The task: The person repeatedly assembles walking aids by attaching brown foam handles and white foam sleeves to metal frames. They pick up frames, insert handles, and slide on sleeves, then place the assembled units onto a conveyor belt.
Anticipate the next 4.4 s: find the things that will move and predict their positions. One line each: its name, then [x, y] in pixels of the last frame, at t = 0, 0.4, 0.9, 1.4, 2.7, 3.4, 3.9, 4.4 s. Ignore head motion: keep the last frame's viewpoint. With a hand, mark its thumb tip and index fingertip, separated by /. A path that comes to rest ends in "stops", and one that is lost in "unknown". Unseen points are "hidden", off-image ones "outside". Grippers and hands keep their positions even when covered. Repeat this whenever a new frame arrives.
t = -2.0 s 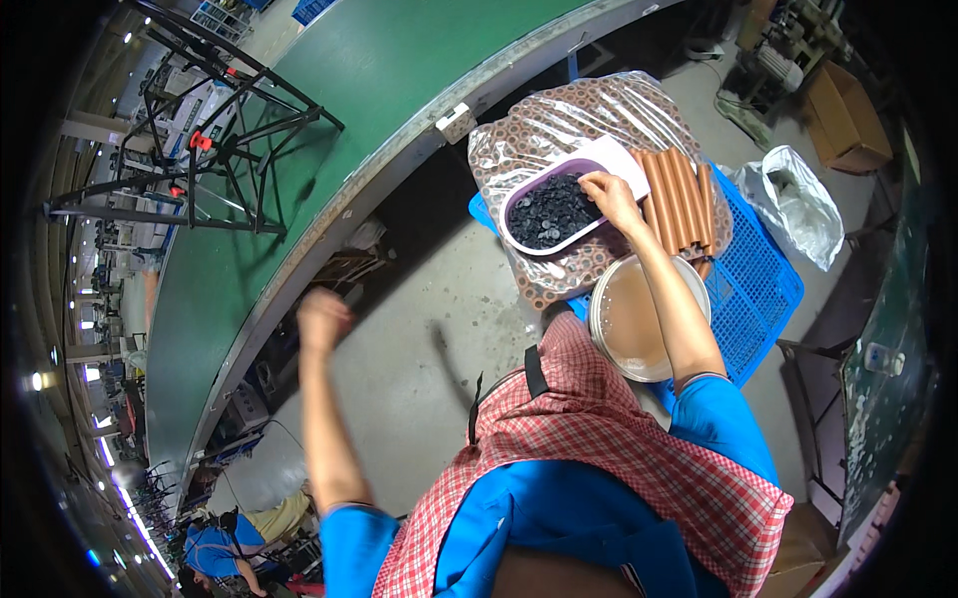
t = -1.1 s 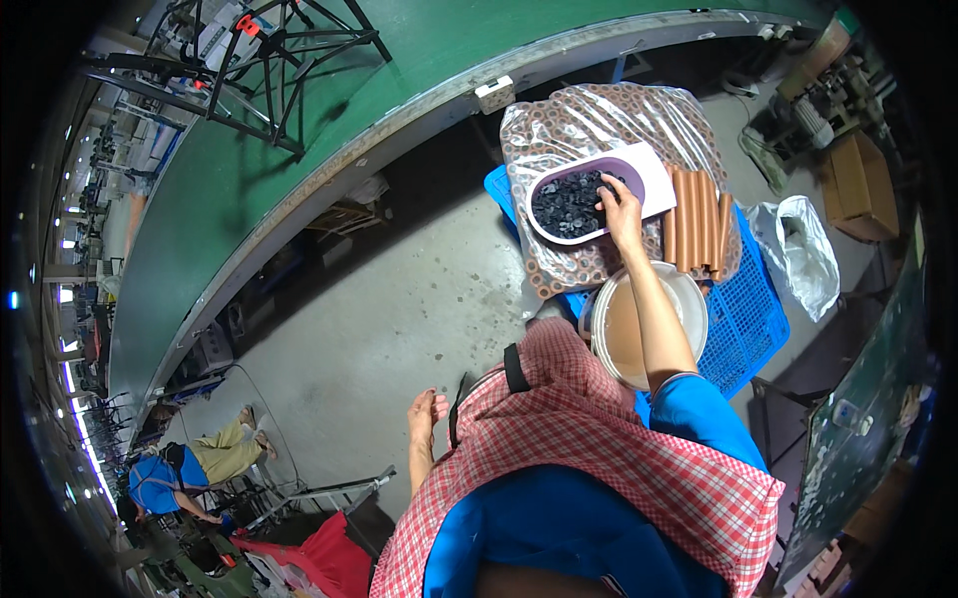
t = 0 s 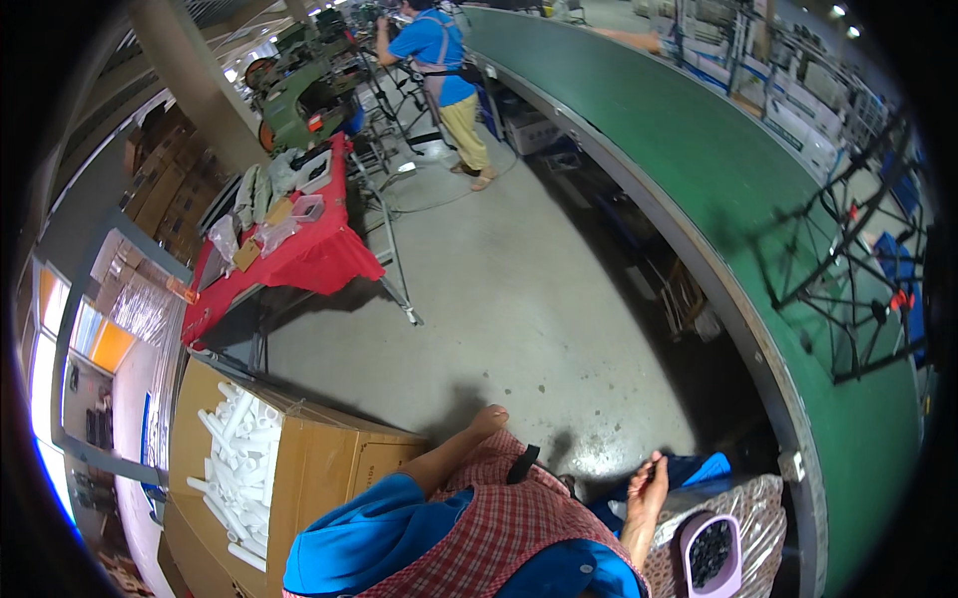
black metal walker frame: [401, 108] [401, 108] [401, 108] [401, 108] [483, 318] [490, 318] [490, 318] [506, 319]
small black end cap: hidden hidden hidden hidden hidden [384, 256] [400, 272] hidden
small black end cap: hidden hidden hidden hidden hidden [615, 446] [590, 408] [555, 370]
left hand: [508, 417]/[504, 424] [474, 400]/[471, 405] [425, 317]/[430, 319] [380, 221]/[363, 218] [561, 371]/[570, 355] [385, 262]/[388, 255] [397, 269]/[406, 272] [397, 271]/[407, 274]
right hand: [667, 459]/[658, 458] [627, 407]/[618, 418] [549, 316]/[541, 318] [572, 339]/[562, 342] [580, 366]/[584, 356] [627, 434]/[621, 426] [594, 410]/[598, 400] [559, 373]/[567, 363]

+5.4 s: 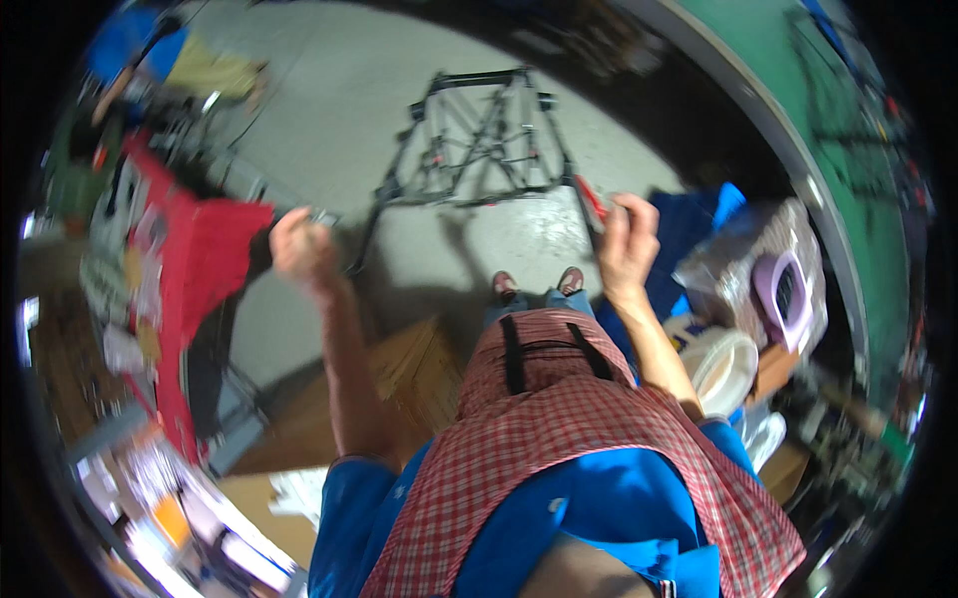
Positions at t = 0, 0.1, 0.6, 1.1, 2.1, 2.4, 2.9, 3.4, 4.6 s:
black metal walker frame: [479, 149] [497, 147] [612, 230] [638, 257] [652, 263] [680, 266] [710, 261] [545, 184] [593, 164]
brown foam handle: hidden hidden hidden hidden [773, 416] [778, 404] [829, 345] [745, 185] [680, 287]
brown foam handle: hidden hidden hidden hidden [734, 387] [749, 395] [796, 335] [602, 232] [658, 218]
left hand: [298, 224]/[304, 212] [291, 223]/[296, 211] [572, 135]/[585, 146] [636, 158]/[650, 168] [643, 165]/[658, 188] [658, 191]/[659, 189] [758, 337]/[764, 300] [623, 234]/[633, 240] [688, 257]/[690, 268]
right hand: [614, 210]/[617, 197] [602, 208]/[606, 197] [716, 348]/[727, 334] [710, 395]/[701, 398] [732, 386]/[744, 392] [751, 389]/[757, 389] [792, 345]/[810, 305] [757, 144]/[727, 129] [648, 271]/[624, 265]

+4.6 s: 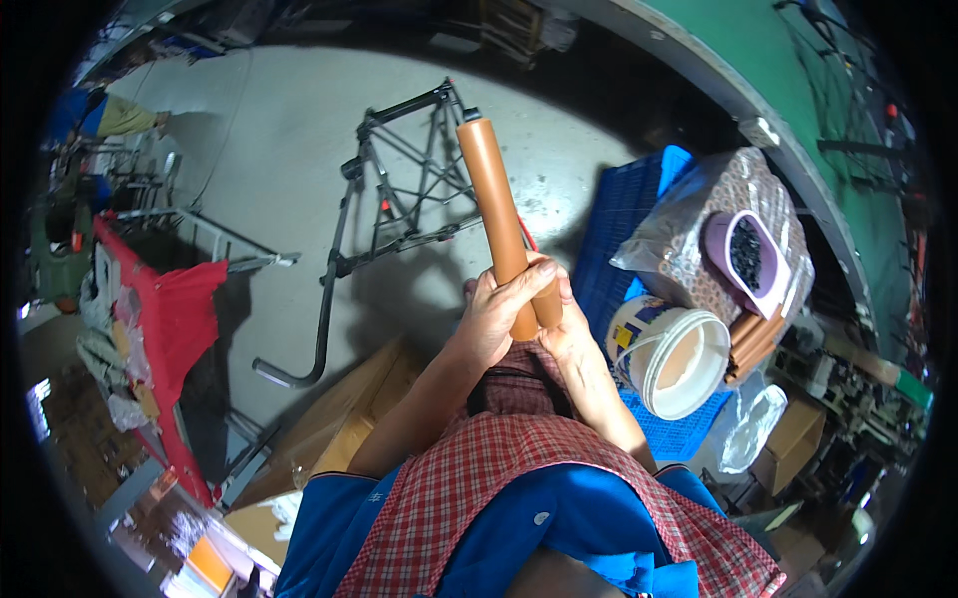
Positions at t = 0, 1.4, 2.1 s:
black metal walker frame: [412, 187] [368, 252] [349, 271]
brown foam handle: [546, 296] [635, 231] [635, 231]
brown foam handle: [498, 224] [197, 337] [358, 329]
left hand: [546, 261]/[556, 272] [259, 302]/[264, 285] [392, 345]/[374, 335]
right hand: [541, 273]/[518, 270] [522, 260]/[501, 278] [383, 302]/[378, 322]

